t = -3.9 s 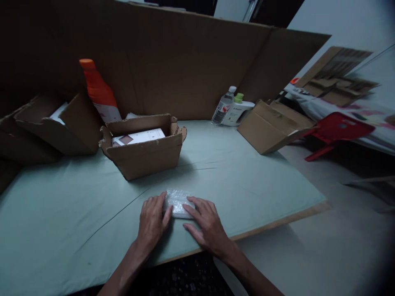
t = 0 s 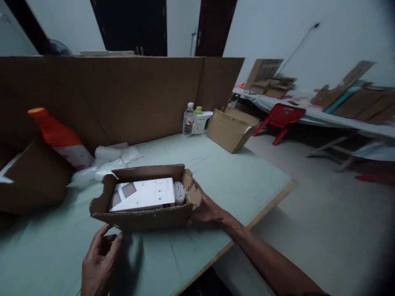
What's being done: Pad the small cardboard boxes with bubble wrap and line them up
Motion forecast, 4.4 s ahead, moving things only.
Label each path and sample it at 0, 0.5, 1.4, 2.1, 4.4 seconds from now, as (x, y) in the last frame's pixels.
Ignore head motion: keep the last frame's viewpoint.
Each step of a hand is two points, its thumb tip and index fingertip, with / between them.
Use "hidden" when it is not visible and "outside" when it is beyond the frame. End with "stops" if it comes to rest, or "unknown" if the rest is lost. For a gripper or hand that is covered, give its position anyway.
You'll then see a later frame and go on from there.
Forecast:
small cardboard box with white carton inside: (147, 200) (192, 171) (222, 137) (213, 140) (213, 140)
small cardboard box with white carton inside: (30, 179) (30, 179) (30, 179) (30, 179) (32, 261)
left hand: (121, 233)/(110, 224) (172, 185)/(160, 173) (215, 163)/(209, 150) (185, 250)/(185, 231) outside/(23, 295)
right hand: (186, 228)/(187, 177) (207, 190)/(220, 162) (224, 160)/(229, 155) (193, 190)/(190, 183) (130, 190)/(132, 191)

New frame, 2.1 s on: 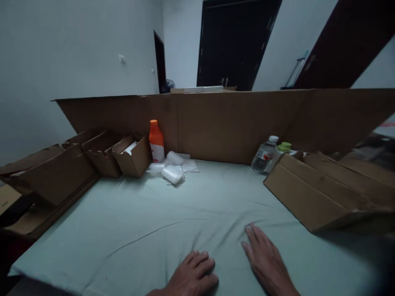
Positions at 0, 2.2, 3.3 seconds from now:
small cardboard box with white carton inside: (133, 157) (120, 205) (170, 180)
bubble wrap strip: hidden (173, 195) (213, 204)
left hand: outside/(218, 280) (109, 229)/(107, 220) (150, 201)/(148, 192)
right hand: (244, 241)/(243, 229) (182, 196)/(182, 197) (217, 215)/(219, 217)

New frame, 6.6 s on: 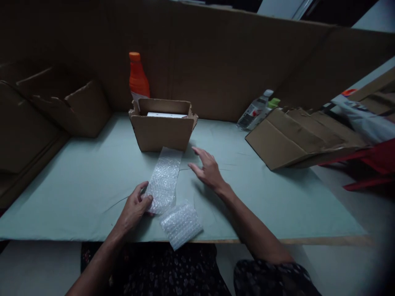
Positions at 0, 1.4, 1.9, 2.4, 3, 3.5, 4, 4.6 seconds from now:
bubble wrap strip: (165, 179) (147, 176) (147, 176) (147, 176) (150, 190) (153, 189) (163, 177) (160, 182)
short bubble wrap piece: (181, 224) (175, 197) (169, 200) (153, 210) (154, 212) (156, 216) hidden hidden
left hand: (156, 193)/(151, 182) (148, 216)/(153, 205) (158, 215)/(156, 208) (145, 232)/(144, 235) (151, 234)/(150, 243) (153, 222)/(158, 232) (156, 199)/(156, 191) (153, 202)/(158, 195)
right hand: (190, 164)/(188, 150) (181, 200)/(175, 204) (183, 191)/(174, 200) (167, 183)/(170, 185) (172, 180)/(173, 179) (165, 197)/(161, 196) (170, 215)/(166, 209) (171, 201)/(167, 201)

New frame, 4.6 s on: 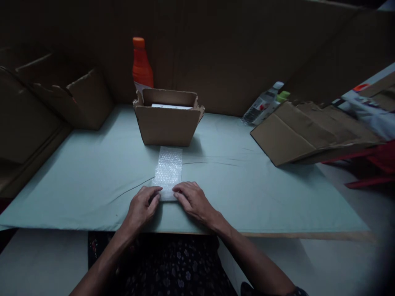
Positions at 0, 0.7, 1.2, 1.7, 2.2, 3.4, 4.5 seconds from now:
bubble wrap strip: (168, 174) (169, 182) (169, 176) (165, 188) (162, 195) (175, 182) (141, 81)
left hand: (158, 195)/(162, 188) (158, 203)/(164, 190) (160, 198)/(162, 184) (165, 197)/(161, 185) (165, 196)/(162, 188) (148, 127)/(145, 104) (146, 117)/(148, 113)
right hand: (176, 194)/(172, 195) (177, 200)/(170, 195) (176, 195)/(169, 187) (172, 197)/(167, 192) (175, 196)/(173, 190) (179, 183)/(180, 182) (157, 88)/(160, 89)

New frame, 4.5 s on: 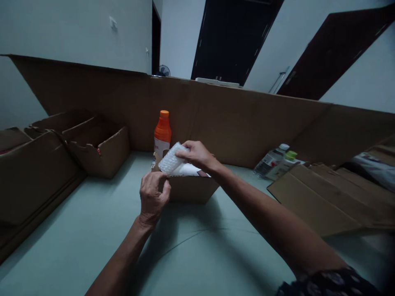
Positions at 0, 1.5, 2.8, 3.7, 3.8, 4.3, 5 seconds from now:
small cardboard box with white carton inside: (188, 183) (187, 180) (220, 215) (194, 218) (202, 221) outside outside
bubble wrap strip: (172, 159) hidden (231, 226) (231, 226) (231, 226) (231, 226) hidden
left hand: (165, 180)/(168, 177) (161, 179)/(168, 174) (194, 226)/(186, 204) (176, 241)/(165, 229) (183, 243)/(172, 231) (302, 290)/(295, 262) outside
right hand: (177, 152)/(179, 152) (159, 170)/(162, 165) (255, 234)/(251, 221) (233, 255)/(233, 198) (244, 263)/(248, 204) outside outside

